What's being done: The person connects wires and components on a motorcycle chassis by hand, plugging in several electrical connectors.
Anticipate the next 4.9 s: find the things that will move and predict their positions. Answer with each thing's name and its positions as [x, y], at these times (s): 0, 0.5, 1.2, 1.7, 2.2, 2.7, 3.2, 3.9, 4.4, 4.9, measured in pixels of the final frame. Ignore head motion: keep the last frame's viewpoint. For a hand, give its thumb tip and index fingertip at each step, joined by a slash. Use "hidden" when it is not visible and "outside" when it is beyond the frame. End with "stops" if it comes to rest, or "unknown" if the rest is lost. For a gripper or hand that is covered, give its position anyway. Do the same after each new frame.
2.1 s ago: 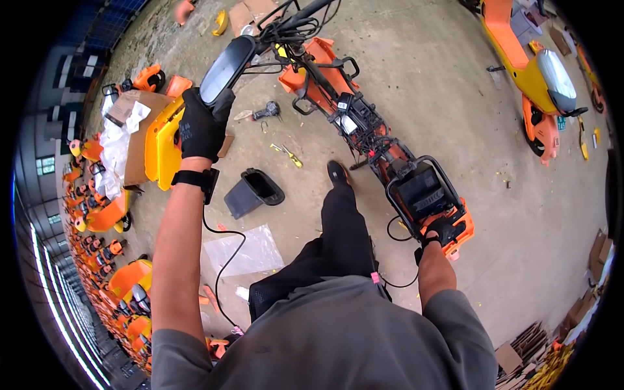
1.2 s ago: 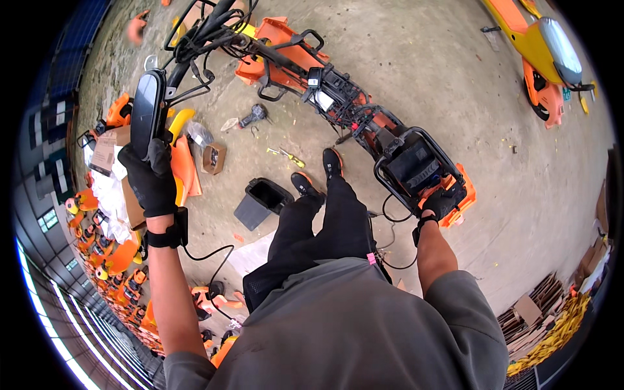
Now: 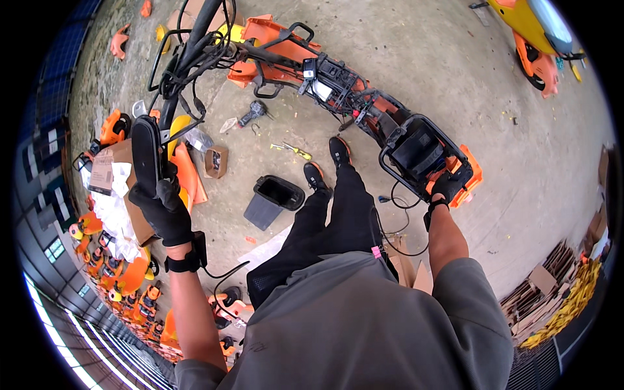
orange and black scooter chassis: [353, 103] [348, 109] [336, 114] [342, 118] [360, 108] [366, 107] [355, 107] [361, 106] [361, 98] [359, 98]
oval black display panel with white bracket: [146, 156] [158, 149] [171, 147] [171, 149] [169, 138] [161, 131] [168, 139] [170, 138] [222, 177] [254, 141]
left hand: [163, 177]/[152, 172] [176, 166]/[161, 166] [201, 151]/[173, 149] [199, 153]/[173, 148] [188, 151]/[162, 149] [178, 148]/[159, 149] [186, 151]/[158, 151] [186, 152]/[160, 147] [230, 180]/[193, 176] [252, 154]/[239, 150]
right hand: [450, 173]/[466, 163] [435, 180]/[451, 177] [410, 206]/[410, 214] [398, 212]/[395, 222] [401, 198]/[404, 201] [426, 169]/[424, 176] [422, 167]/[425, 173] [420, 165]/[419, 173] [417, 172]/[416, 170] [416, 174]/[416, 171]

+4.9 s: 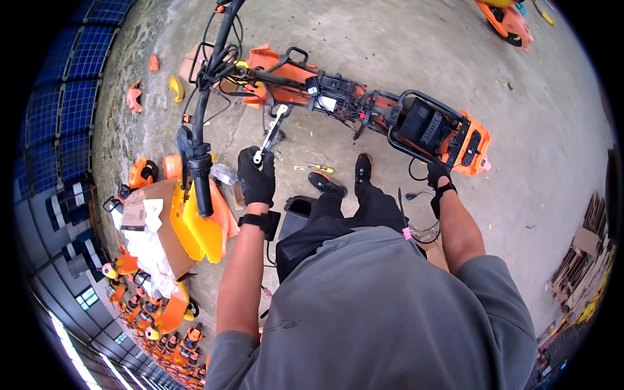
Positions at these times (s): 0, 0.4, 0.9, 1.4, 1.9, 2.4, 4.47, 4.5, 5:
oval black display panel with white bracket: [270, 136] [277, 118] [275, 102] [267, 101] stops
left hand: [271, 155]/[260, 153] [281, 143]/[269, 142] [283, 121]/[268, 119] [300, 149]/[290, 145] [341, 170]/[331, 168] [316, 168]/[309, 166] [342, 129]/[349, 126] [341, 119]/[348, 117] [309, 119]/[323, 118]
right hand: [429, 163]/[429, 161] [431, 170]/[433, 172] [424, 179]/[427, 186] [416, 186]/[416, 194] [396, 190]/[401, 194] [369, 165]/[373, 167] [350, 145]/[353, 143] [350, 143]/[353, 141] [296, 172]/[295, 162]

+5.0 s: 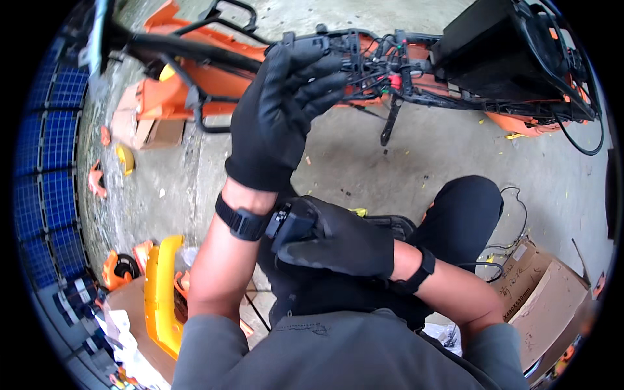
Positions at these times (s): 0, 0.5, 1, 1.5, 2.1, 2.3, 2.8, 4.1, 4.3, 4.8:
black battery pack with handle: [497, 57] [497, 57] [497, 57] [497, 57] [501, 33] [502, 30] [483, 29] [490, 46] [491, 47] [500, 48]
black power cable with blue plug: hidden hidden hidden [576, 63] [569, 54] [560, 46] hidden hidden hidden hidden
left hand: [268, 56]/[316, 48] [124, 138]/[160, 83] [301, 88]/[304, 78] [558, 122]/[566, 82] [567, 58]/[558, 60] [560, 43]/[556, 46] [570, 83]/[555, 61] [574, 69]/[558, 60] [576, 71]/[563, 62] [584, 80]/[571, 66]
right hand: [286, 250]/[277, 217] [261, 309]/[264, 307] [514, 219]/[502, 200] unknown

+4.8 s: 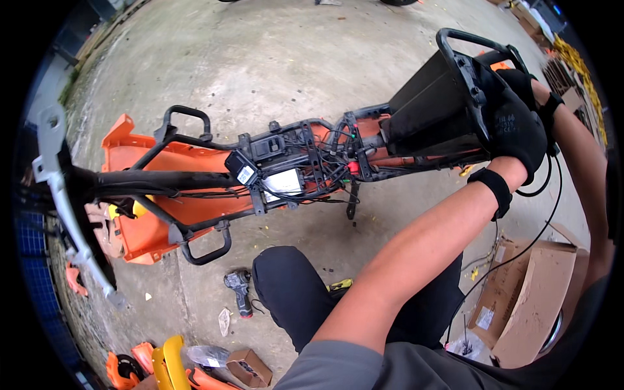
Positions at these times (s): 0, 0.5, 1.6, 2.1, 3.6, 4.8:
black battery pack with handle: [444, 107] [440, 104] [442, 106] [442, 113] [427, 105] [417, 95]
left hand: [529, 112]/[514, 102] [528, 111]/[514, 101] [532, 122]/[517, 105] [533, 129]/[522, 112] [517, 121]/[502, 106] [527, 134]/[512, 110]
right hand: [508, 101]/[506, 99] [504, 102]/[499, 97] [492, 93]/[487, 91] [488, 114]/[485, 113] [473, 71]/[474, 76] [512, 201]/[508, 198]

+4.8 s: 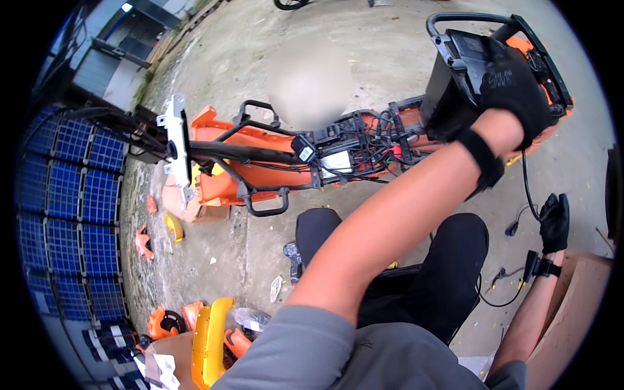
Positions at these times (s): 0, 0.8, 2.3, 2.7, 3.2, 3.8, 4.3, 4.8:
oval black display panel with white bracket: [178, 146] [192, 122] [175, 155] stops
black battery pack with handle: [463, 83] [480, 88] stops
small black electronic module with wires: [303, 149] [303, 149] [306, 141] [302, 138] [284, 106] [313, 101] [301, 103] [307, 102]
left hand: [537, 97]/[519, 75] [207, 158]/[186, 133] [334, 144]/[299, 142] [318, 143]/[309, 145] [295, 106]/[302, 111] [326, 108]/[329, 102] [313, 103]/[320, 105] [320, 102]/[327, 103]
right hand: [564, 200]/[560, 196] [526, 228]/[522, 223] [365, 227]/[375, 215] [355, 252]/[364, 235] [362, 240]/[370, 225] [389, 166]/[390, 158] [415, 123]/[421, 123] [423, 118]/[429, 118]

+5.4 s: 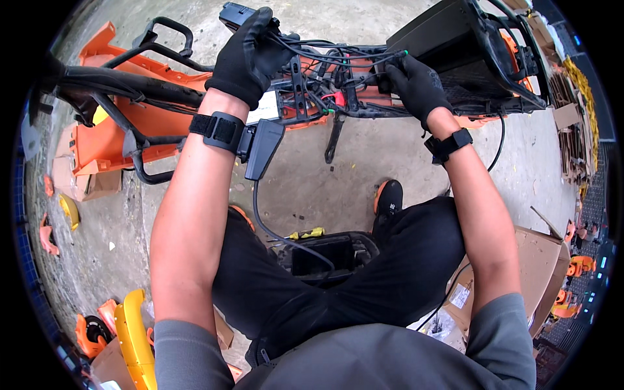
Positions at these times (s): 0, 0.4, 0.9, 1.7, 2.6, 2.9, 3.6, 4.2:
small black electronic module with wires: [237, 17] [237, 15] [234, 17] [231, 22] [331, 28] [335, 69] [355, 43] [358, 48]
left hand: [257, 18]/[268, 17] [258, 19]/[270, 20] [254, 18]/[267, 20] [257, 19]/[266, 16] [290, 19]/[310, 25] [263, 35]/[277, 37] [280, 116]/[282, 93] [279, 103]/[274, 90]
right hand: [388, 68]/[393, 71] [388, 69]/[392, 70] [387, 68]/[391, 70] [393, 79]/[405, 65] [379, 57]/[381, 53] [383, 56]/[385, 58] [382, 45]/[377, 53] [381, 56]/[379, 63]

